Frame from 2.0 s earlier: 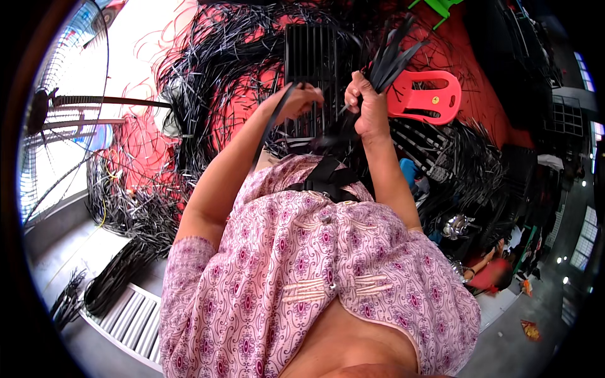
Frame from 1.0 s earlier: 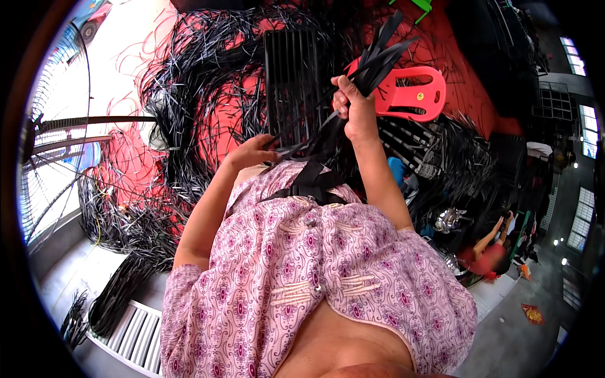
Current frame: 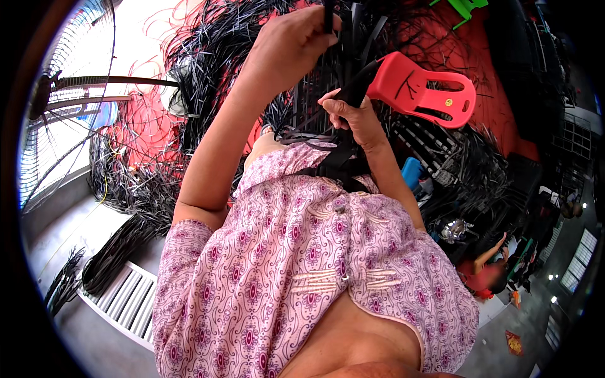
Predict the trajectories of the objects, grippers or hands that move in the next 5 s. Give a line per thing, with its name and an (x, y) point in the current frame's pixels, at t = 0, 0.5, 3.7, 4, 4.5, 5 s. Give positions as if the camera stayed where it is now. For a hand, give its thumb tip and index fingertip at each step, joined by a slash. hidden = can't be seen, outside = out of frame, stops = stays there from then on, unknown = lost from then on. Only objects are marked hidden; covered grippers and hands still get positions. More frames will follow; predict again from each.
bundle of black plastic strips: (348, 102) (351, 102) hidden (303, 21) (353, 78) (368, 110)
left hand: (332, 38)/(332, 26) (292, 42)/(290, 31) (207, 96)/(198, 63) (315, 110)/(285, 12) (350, 110)/(348, 107) (364, 139)/(357, 140)

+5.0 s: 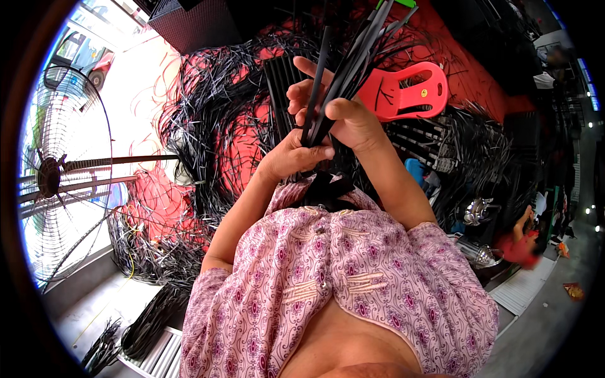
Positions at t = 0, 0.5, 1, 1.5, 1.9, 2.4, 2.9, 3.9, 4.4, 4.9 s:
bundle of black plastic strips: (320, 125) (300, 121) (301, 119) (307, 119) (307, 121) (318, 122) (319, 125) (323, 134) (321, 132) (321, 123)
left hand: (331, 150)/(326, 154) (310, 132)/(317, 145) (307, 119)/(320, 142) (315, 119)/(324, 139) (319, 123)/(327, 140) (328, 126)/(332, 144) (328, 125)/(336, 148) (322, 121)/(343, 141) (317, 114)/(345, 137) (334, 115)/(343, 132)
right hand: (331, 107)/(298, 65) (317, 87)/(294, 65) (326, 95)/(330, 59) (328, 97)/(345, 70) (330, 96)/(345, 84) (339, 101)/(359, 73) (351, 96)/(357, 92) (377, 79)/(372, 74) (364, 84)/(365, 68) (366, 89)/(364, 79)

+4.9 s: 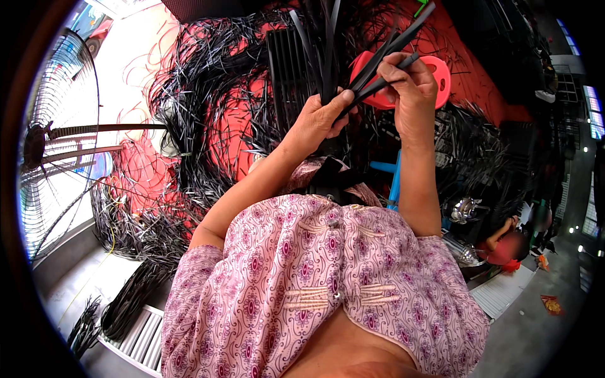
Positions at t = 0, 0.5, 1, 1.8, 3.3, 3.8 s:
bundle of black plastic strips: (333, 96) (325, 95) (315, 100) (323, 80) (344, 105) (338, 97)
left hand: (347, 89)/(353, 110) (339, 85)/(342, 107) (310, 77)/(329, 107) (334, 111)/(342, 117) (352, 111)/(347, 130) (348, 102)/(343, 126)
right hand: (388, 66)/(386, 57) (385, 82)/(382, 72) (362, 87)/(359, 72) (326, 95)/(324, 81) (391, 58)/(400, 54) (406, 77)/(429, 58)

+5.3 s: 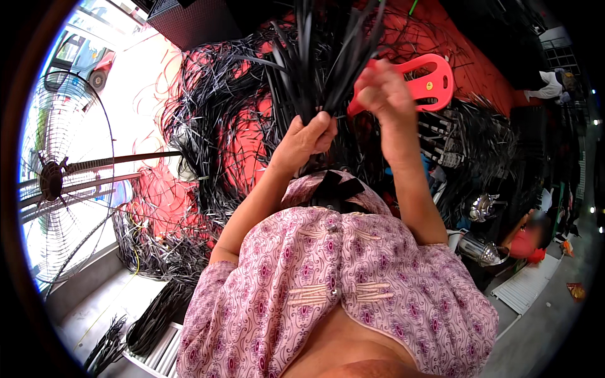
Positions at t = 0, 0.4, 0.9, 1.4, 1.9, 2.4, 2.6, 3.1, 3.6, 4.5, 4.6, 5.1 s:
bundle of black plastic strips: (316, 109) (343, 96) (346, 84) (304, 115) (314, 114) (316, 109) (320, 106) (319, 107) (307, 142) (318, 124) (322, 118) (315, 124)
left hand: (328, 113)/(326, 134) (353, 132)/(352, 115) (319, 123)/(326, 91) outside (329, 42)/(331, 46) (313, 30)/(325, 31) (312, 13)/(322, 11) (319, 61)/(322, 53) (338, 65)/(332, 68) (267, 36)/(274, 38) (253, 28)/(260, 30) (292, 94)/(286, 90)
right hand: (365, 89)/(379, 64) (313, 106)/(335, 62) (318, 82)/(317, 89) (283, 139)/(282, 137) (291, 133)/(287, 128) (292, 130)/(287, 126) (293, 127)/(290, 123) (290, 128)/(286, 123) (289, 177)/(275, 166) (312, 99)/(290, 83) (325, 90)/(303, 74) (317, 96)/(287, 98)

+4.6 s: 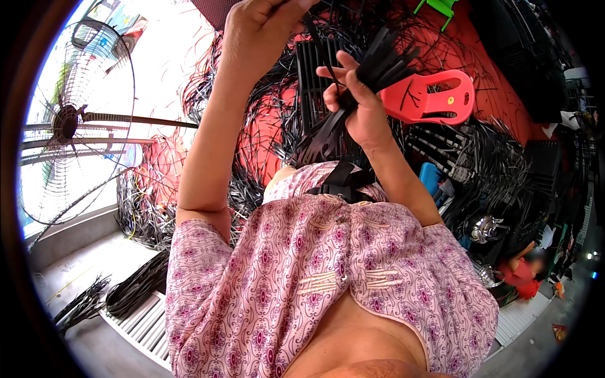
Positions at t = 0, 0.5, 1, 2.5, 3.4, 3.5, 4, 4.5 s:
bundle of black plastic strips: (350, 97) (343, 99) (340, 97) (328, 93) (326, 91) (322, 90) (321, 96) (322, 98)
left hand: (306, 2)/(310, 6) (328, 66)/(323, 63) (331, 67)/(335, 55) (323, 4)/(332, 3) (348, 29)/(350, 20) (350, 47)/(349, 38) (349, 44)/(337, 40) (358, 42)/(355, 29)
right hand: (357, 71)/(338, 55) (349, 75)/(321, 74) (333, 84)/(314, 90) (309, 95)/(299, 107) (306, 100)/(297, 108) (303, 102)/(296, 108) (299, 112)/(295, 113) (298, 115)/(294, 115)

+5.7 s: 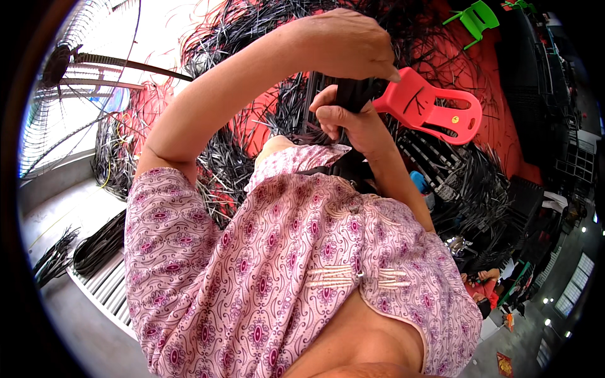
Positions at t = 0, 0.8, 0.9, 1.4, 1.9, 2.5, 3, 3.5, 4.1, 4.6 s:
bundle of black plastic strips: (350, 98) (372, 88) (366, 81) (359, 105) (349, 110) (347, 106) (357, 113) (374, 110) (357, 116) (342, 131)
left hand: (397, 86)/(372, 75) (391, 106)/(393, 76) (388, 108)/(404, 55) (385, 99)/(395, 74) (366, 87)/(366, 80) (363, 79)/(362, 72) (376, 89)/(371, 77) (388, 93)/(401, 77) (369, 104)/(369, 90) (385, 98)/(393, 69)
right hand: (319, 112)/(315, 111) (331, 103)/(335, 111) (331, 101)/(335, 109) (324, 107)/(324, 111) (314, 116)/(312, 115) (314, 115)/(308, 115) (331, 119)/(310, 115) (353, 100)/(343, 113) (338, 112)/(341, 122) (341, 92)/(337, 82)

